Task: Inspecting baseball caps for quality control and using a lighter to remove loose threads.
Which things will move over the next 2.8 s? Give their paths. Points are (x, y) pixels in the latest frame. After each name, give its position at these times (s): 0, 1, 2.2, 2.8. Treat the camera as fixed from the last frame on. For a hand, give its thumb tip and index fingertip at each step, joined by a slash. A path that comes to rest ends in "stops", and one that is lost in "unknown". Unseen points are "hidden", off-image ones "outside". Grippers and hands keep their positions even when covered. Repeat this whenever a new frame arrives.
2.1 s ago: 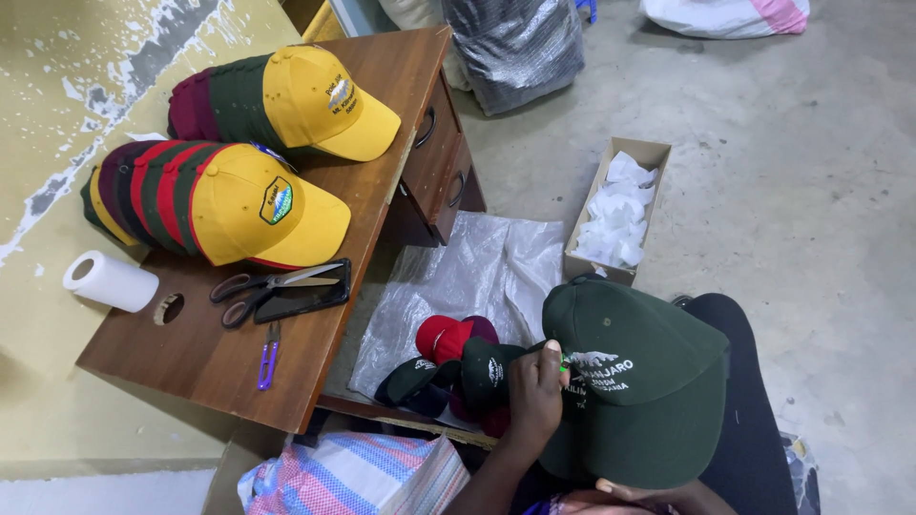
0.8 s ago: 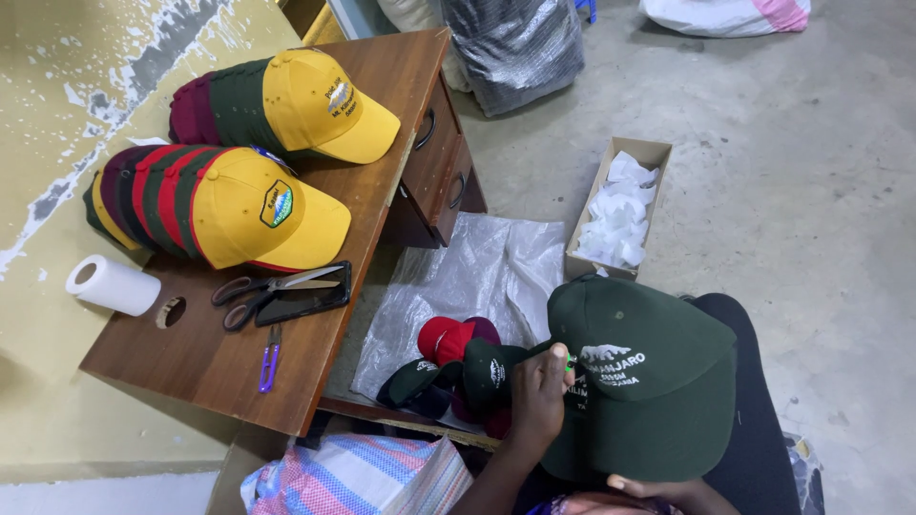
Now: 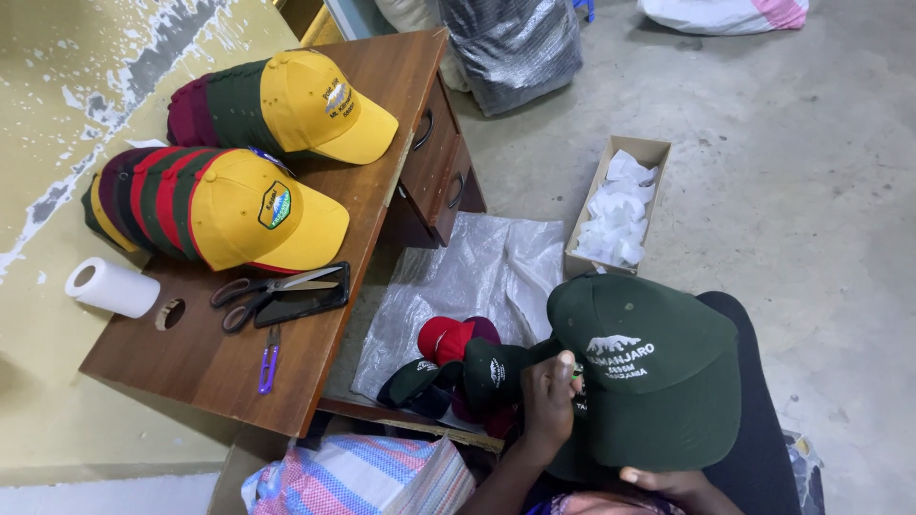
dark green Kilimanjaro cap: (646, 366) (639, 370) (635, 372) (632, 381)
green lighter: (575, 372) (579, 369) (592, 383) (594, 390)
left hand: (564, 357)/(579, 389) (565, 357)/(581, 392) (584, 372)/(587, 406) (586, 380)/(585, 411)
right hand: (632, 478)/(632, 433) (625, 479)/(620, 456) (620, 486)/(632, 445) (609, 494)/(609, 461)

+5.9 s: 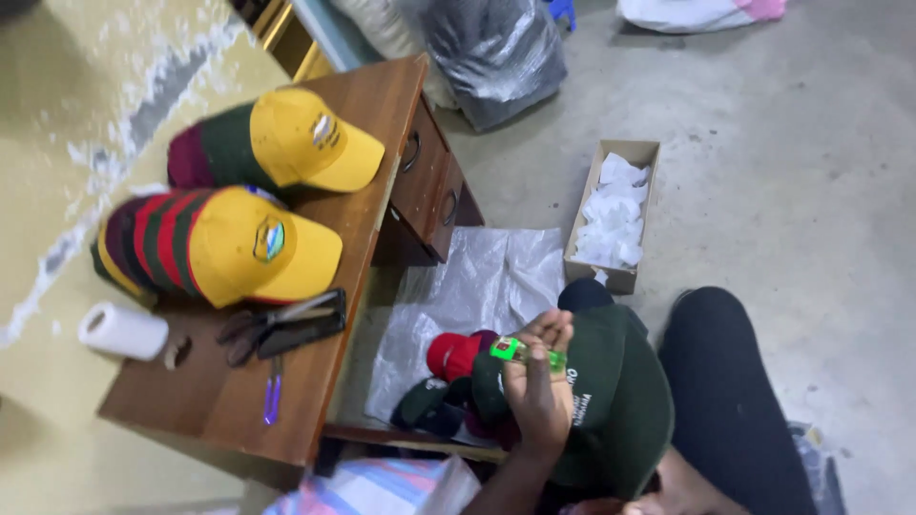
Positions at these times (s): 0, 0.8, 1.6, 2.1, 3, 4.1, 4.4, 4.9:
dark green Kilimanjaro cap: (608, 393) (602, 389) (614, 386) (625, 384) (627, 363) (578, 409) (590, 409) (579, 403)
green lighter: (524, 353) (448, 341) (543, 383) (548, 385) (563, 422) (384, 362) (307, 369) (312, 374)
left hand: (551, 352)/(552, 338) (474, 334)/(490, 334) (531, 367)/(543, 400) (538, 367)/(545, 402) (599, 445)/(583, 417) (386, 373)/(360, 354) (315, 385)/(281, 369) (272, 391)/(265, 390)
right hand: (641, 509)/(626, 412) (664, 484)/(654, 411) unknown

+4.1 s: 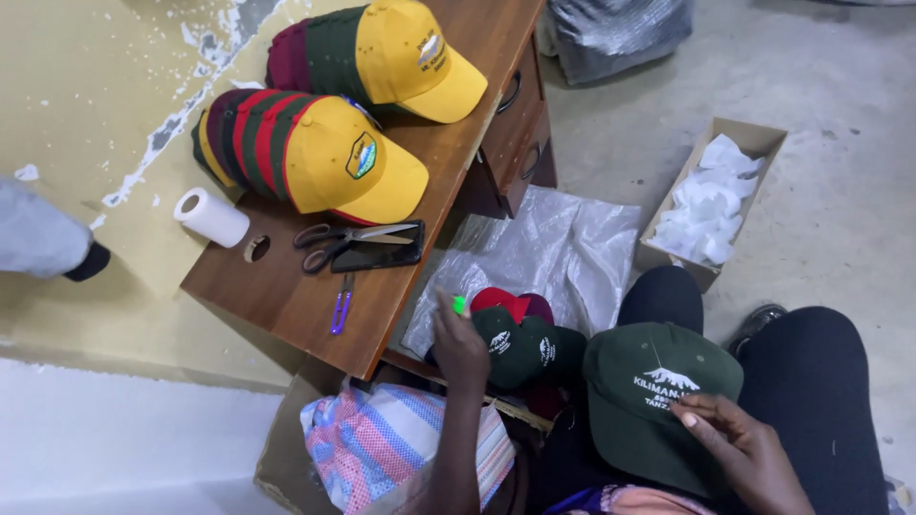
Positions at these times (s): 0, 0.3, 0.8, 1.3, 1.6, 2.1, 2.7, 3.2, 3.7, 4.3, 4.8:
dark green Kilimanjaro cap: (658, 401) (668, 403) (663, 395) (682, 399) (686, 395) (691, 398) (690, 397) (691, 397) (688, 394) (721, 384) (714, 382)
green lighter: (459, 306) (386, 297) (394, 301) stops
purple thread snips: (342, 305) (342, 305) (348, 300) (512, 341) (640, 373) (650, 376) (662, 378) (665, 376) (655, 399) (625, 390) (638, 417)
left hand: (463, 317)/(441, 294) (394, 314)/(366, 291) (351, 310)/(344, 308) (514, 338)/(511, 315) (651, 383)/(644, 346) (647, 382)/(655, 353) (652, 386)/(667, 358) (652, 384)/(669, 357) (671, 433)/(676, 381) (647, 400)/(650, 403) (657, 484)/(678, 434)
right hand: (691, 426)/(679, 413) (693, 446)/(686, 433) (704, 409)/(705, 389) (672, 370)/(677, 346) (690, 369)/(685, 364) (697, 364)/(681, 339) (694, 366)/(684, 345) (694, 367)/(682, 343) (752, 336)/(740, 326) (810, 377)/(722, 372) (786, 400)/(729, 399)

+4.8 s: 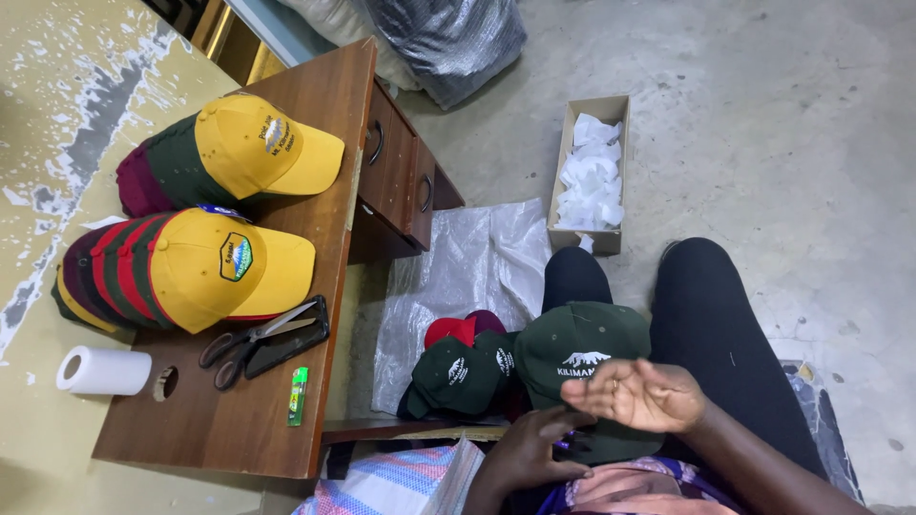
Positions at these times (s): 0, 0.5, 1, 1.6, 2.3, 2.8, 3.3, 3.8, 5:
dark green Kilimanjaro cap: (584, 369) (585, 373) (540, 317) (597, 346) (582, 352) stops
purple thread snips: (545, 423) (563, 447) (555, 409) (545, 365) (565, 387) (568, 386) (572, 388) (568, 385) (555, 384)
left hand: (584, 479)/(588, 422) (575, 459)/(588, 417) (528, 400)/(518, 368) (556, 378)/(543, 339) (574, 401)/(570, 369) (577, 398)/(572, 368) (576, 396)/(579, 367) (571, 395)/(572, 368) (562, 396)/(574, 367)
right hand: (639, 363)/(596, 381) (651, 352)/(657, 339) (629, 370)/(609, 337) (661, 354)/(627, 347) (634, 346)/(593, 346) (634, 343)/(594, 343) (643, 345)/(606, 337) (637, 359)/(606, 348) (635, 354)/(597, 349)

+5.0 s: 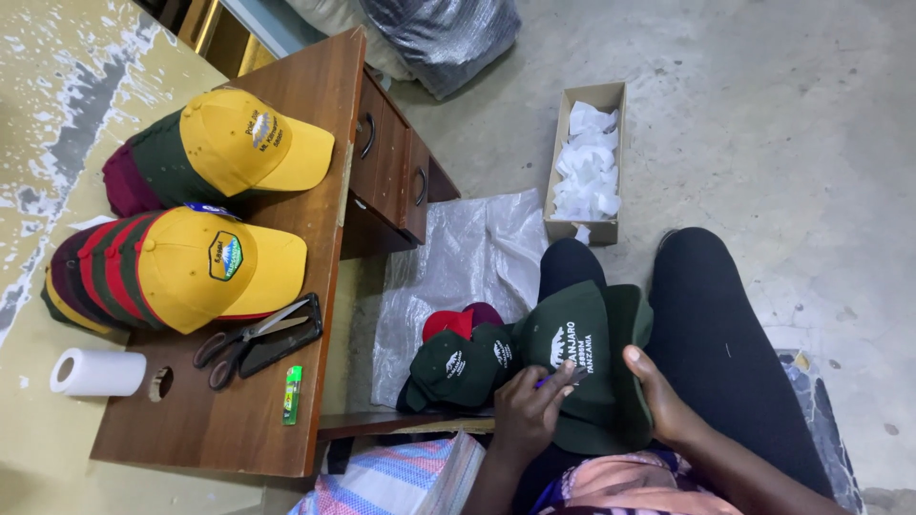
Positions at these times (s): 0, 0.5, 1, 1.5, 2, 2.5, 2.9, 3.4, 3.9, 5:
right hand: (635, 348)/(597, 342) (635, 348)/(596, 343) (626, 352)/(594, 334) (620, 364)/(596, 340) (619, 366)/(588, 345) (620, 367)/(591, 340) (622, 372)/(599, 341) (627, 370)/(597, 344) (631, 377)/(600, 347) (629, 394)/(602, 354)

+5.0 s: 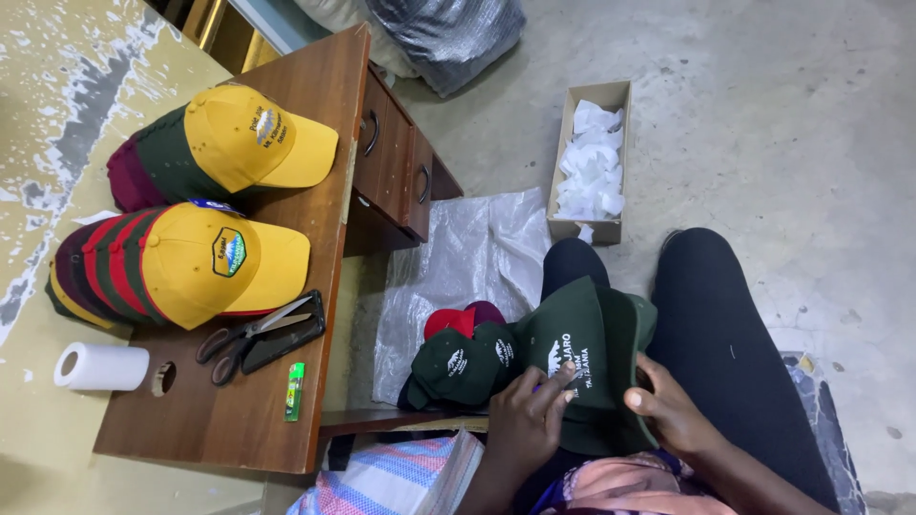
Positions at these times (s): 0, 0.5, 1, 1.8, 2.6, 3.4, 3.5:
left hand: (563, 397)/(572, 368) (565, 396)/(572, 368) (564, 394)/(573, 366) (557, 395)/(572, 368) (559, 395)/(559, 367) (548, 393)/(551, 361) (547, 391)/(551, 361)
right hand: (631, 395)/(604, 355) (629, 393)/(599, 353) (625, 392)/(601, 352) (627, 396)/(600, 352) (645, 412)/(615, 354) (647, 459)/(606, 371) (646, 461)/(607, 368)

